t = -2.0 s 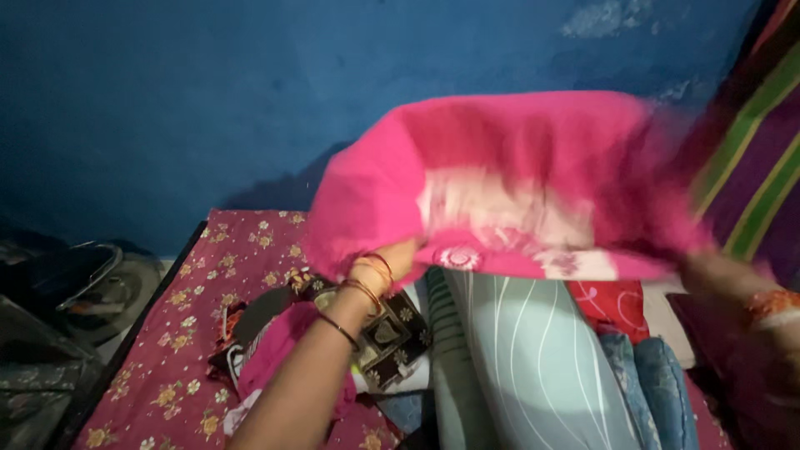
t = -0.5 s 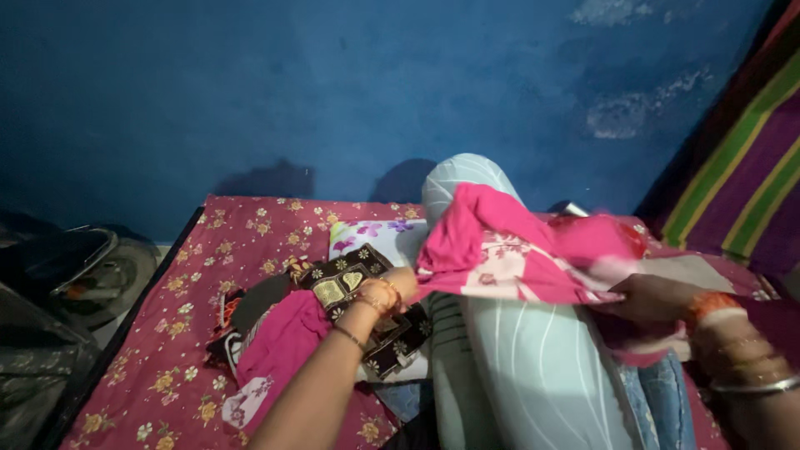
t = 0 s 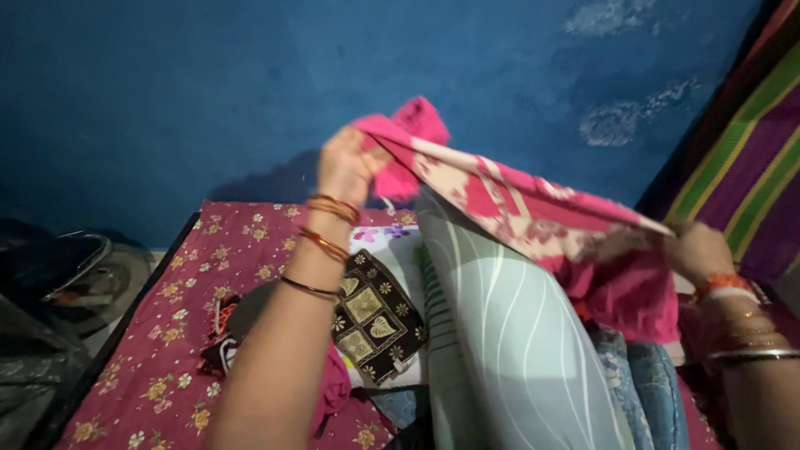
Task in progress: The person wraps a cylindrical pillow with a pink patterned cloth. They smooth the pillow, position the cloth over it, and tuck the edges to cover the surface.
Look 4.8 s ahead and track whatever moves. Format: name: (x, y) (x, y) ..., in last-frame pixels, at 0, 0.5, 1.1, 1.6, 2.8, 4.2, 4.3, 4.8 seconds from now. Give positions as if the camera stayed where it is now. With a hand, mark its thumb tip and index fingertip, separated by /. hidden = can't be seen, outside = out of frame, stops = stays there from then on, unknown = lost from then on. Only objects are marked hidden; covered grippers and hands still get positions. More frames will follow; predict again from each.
pink floral pillow cover: (525, 219) (443, 256) (389, 312) (386, 305) (411, 294) (388, 271) (377, 253) (393, 244)
pale blue bolster pillow with white lines: (525, 325) (525, 325) (525, 325) (525, 325) (525, 325) (498, 273) (495, 267) (475, 255)
left hand: (355, 131)/(369, 123) (379, 177)/(398, 184) (431, 327)/(426, 306) (424, 324)/(424, 323) (449, 277)/(440, 285) (336, 186)/(339, 191) (321, 149)/(325, 156) (387, 193)/(382, 199)
right hand: (655, 230)/(661, 221) (504, 134)/(481, 132) (470, 299)/(465, 264) (460, 308)/(462, 286) (483, 263)/(476, 255) (458, 214)/(468, 181) (457, 208)/(468, 177) (459, 179)/(466, 190)

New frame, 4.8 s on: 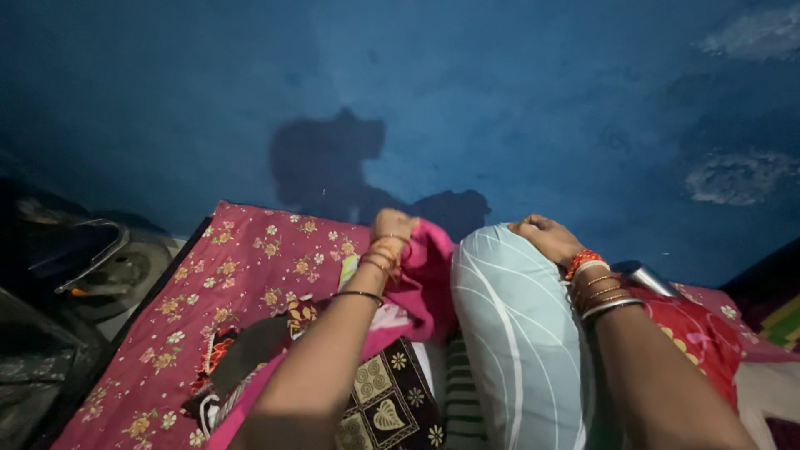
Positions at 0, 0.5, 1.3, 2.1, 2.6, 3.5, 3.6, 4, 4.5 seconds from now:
pink floral pillow cover: (415, 285) (433, 267) (401, 302) (390, 314) (456, 298) (428, 297) (429, 296) (456, 318) (469, 338)
pale blue bolster pillow with white lines: (519, 344) (524, 370) outside outside (542, 431) stops
left hand: (417, 221)/(410, 226) (445, 217)/(438, 221) (478, 306)/(471, 302) (461, 278)/(456, 282) (505, 246)/(491, 250) (432, 336)/(432, 335) (441, 342)/(440, 344) (472, 381)/(468, 366) (520, 378)/(512, 367)
right hand: (512, 227)/(518, 238) (524, 248)/(533, 248) (554, 364)/(563, 337) (552, 358)/(566, 353) (530, 272)/(537, 269) (551, 301)/(542, 307) (559, 300)/(552, 312) (611, 333)/(598, 324) (612, 343)/(616, 345)

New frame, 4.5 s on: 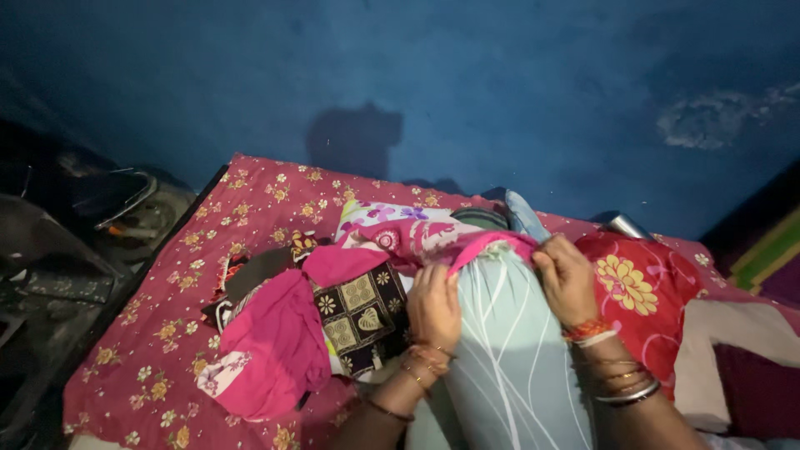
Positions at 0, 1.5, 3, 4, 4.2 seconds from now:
pink floral pillow cover: (419, 247) (458, 278) (468, 216) (463, 197) (450, 192)
pale blue bolster pillow with white lines: (515, 356) (536, 383) (523, 341) (485, 344) (457, 338)
left hand: (453, 274)/(449, 266) (493, 364)/(468, 367) (484, 241)/(483, 231) (436, 234)/(424, 242) (395, 230)/(390, 222)
right hand: (535, 252)/(540, 254) (572, 310)/(568, 302) (502, 299)/(544, 248) (509, 289)/(534, 277) (451, 296)/(492, 269)

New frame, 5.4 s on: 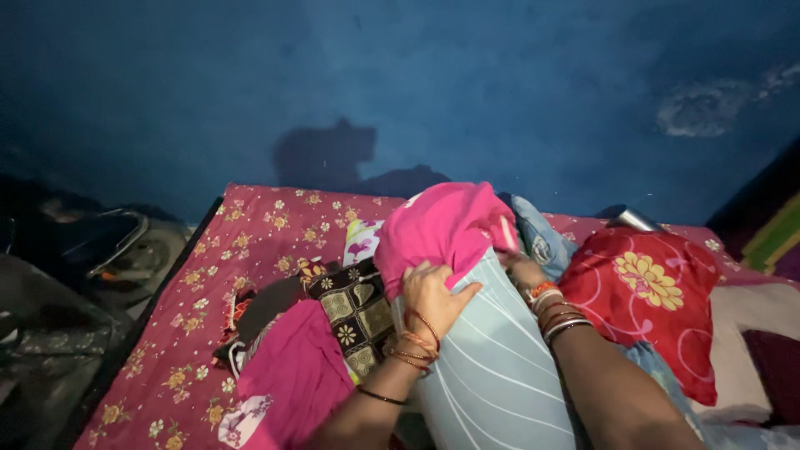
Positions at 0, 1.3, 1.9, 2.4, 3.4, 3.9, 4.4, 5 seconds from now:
pink floral pillow cover: (444, 228) (468, 222) (468, 222) (451, 230) (496, 204) (486, 205) (475, 229) (483, 226)
pale blue bolster pillow with white lines: (481, 331) (503, 359) (501, 362) (497, 366) (494, 360) (493, 360) (489, 349) (494, 347)
left hand: (480, 288)/(451, 281) (458, 268)/(435, 264) (423, 264)/(423, 270) (453, 307)/(440, 301) (471, 250)/(460, 245) (493, 231)/(494, 232) (512, 281)/(501, 276) (480, 280)/(472, 264)
right hand: (504, 250)/(502, 239) (470, 345)/(459, 281) (436, 348)/(427, 286) (444, 309)/(450, 279) (485, 302)/(541, 264) (488, 314)/(488, 272) (515, 280)/(527, 259) (518, 294)/(523, 301)

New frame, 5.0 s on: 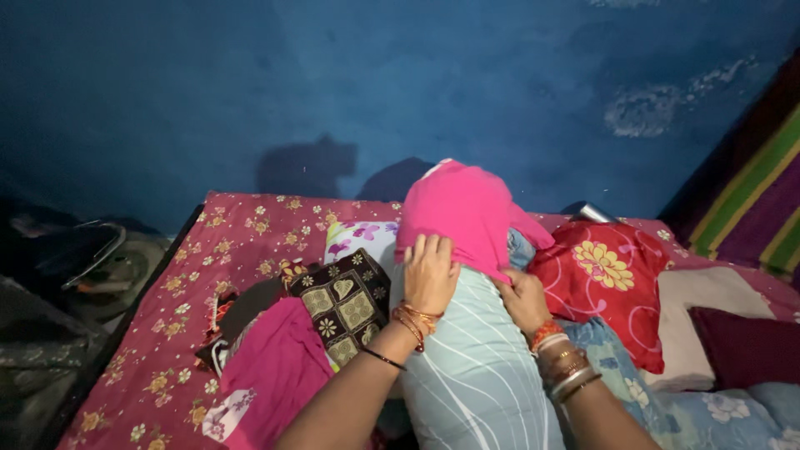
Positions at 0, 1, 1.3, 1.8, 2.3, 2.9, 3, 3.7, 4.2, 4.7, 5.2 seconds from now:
pink floral pillow cover: (460, 215) (490, 213) (491, 210) (493, 208) (533, 238) (542, 229) (542, 229) (534, 173) (487, 198) (511, 210) (502, 206)
pale blue bolster pillow with white lines: (472, 325) (506, 323) (506, 317) (514, 309) (552, 331) (565, 331) (566, 328) (554, 306) (483, 332) (513, 349) (515, 327)
left hand: (457, 262)/(449, 248) (509, 267)/(510, 263) (449, 249)/(451, 236) (472, 253)/(467, 247) (556, 300)/(548, 286) (495, 282)/(481, 262) (492, 279)/(479, 261) (483, 218)/(453, 196) (475, 239)/(453, 216) (506, 261)/(508, 244) (501, 239)/(490, 218)
right hand: (494, 277)/(499, 283) (537, 279)/(543, 260) (508, 269)/(517, 246) (523, 253)/(534, 249) (581, 330)/(618, 306) (585, 320)/(627, 276) (588, 318)/(628, 277) (602, 248)/(626, 241) (543, 296)/(533, 292) (519, 238)/(522, 206) (545, 221)/(549, 222)

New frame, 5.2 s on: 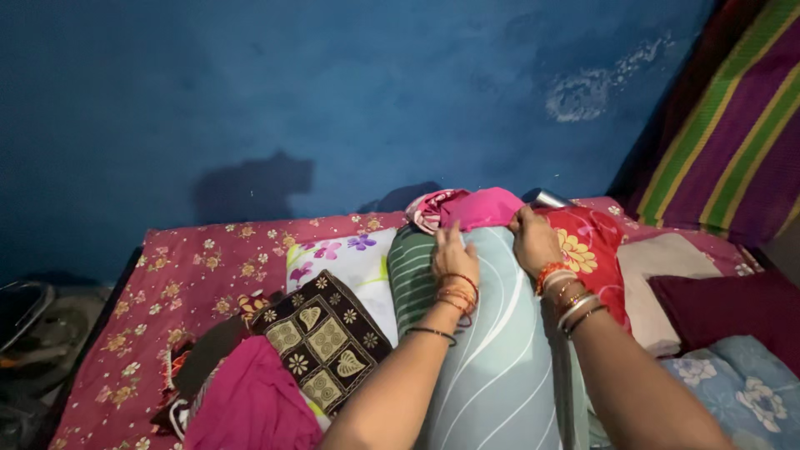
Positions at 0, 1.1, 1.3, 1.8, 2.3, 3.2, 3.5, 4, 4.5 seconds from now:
pink floral pillow cover: (469, 209) (508, 256) (512, 256) (464, 252) (468, 244) (427, 252) (428, 256) (411, 276) (411, 279)
pale blue bolster pillow with white lines: (500, 331) (498, 355) (499, 356) (482, 347) (462, 348) (449, 343) (434, 355) (432, 360) (431, 352)
left hand: (473, 243)/(459, 223) (488, 360)/(462, 338) (476, 343)/(464, 332) (475, 344)/(463, 336) (442, 324)/(433, 294) (420, 338)/(412, 331) (370, 334)/(367, 316) (375, 375)/(373, 360) (352, 370)/(348, 354)
right hand: (513, 220)/(516, 219) (492, 364)/(516, 362) (498, 363)/(512, 358) (520, 279)/(516, 255) (477, 320)/(478, 310) (497, 274)/(497, 274) (473, 308)/(476, 299) (466, 313)/(475, 306) (493, 293)/(497, 285)

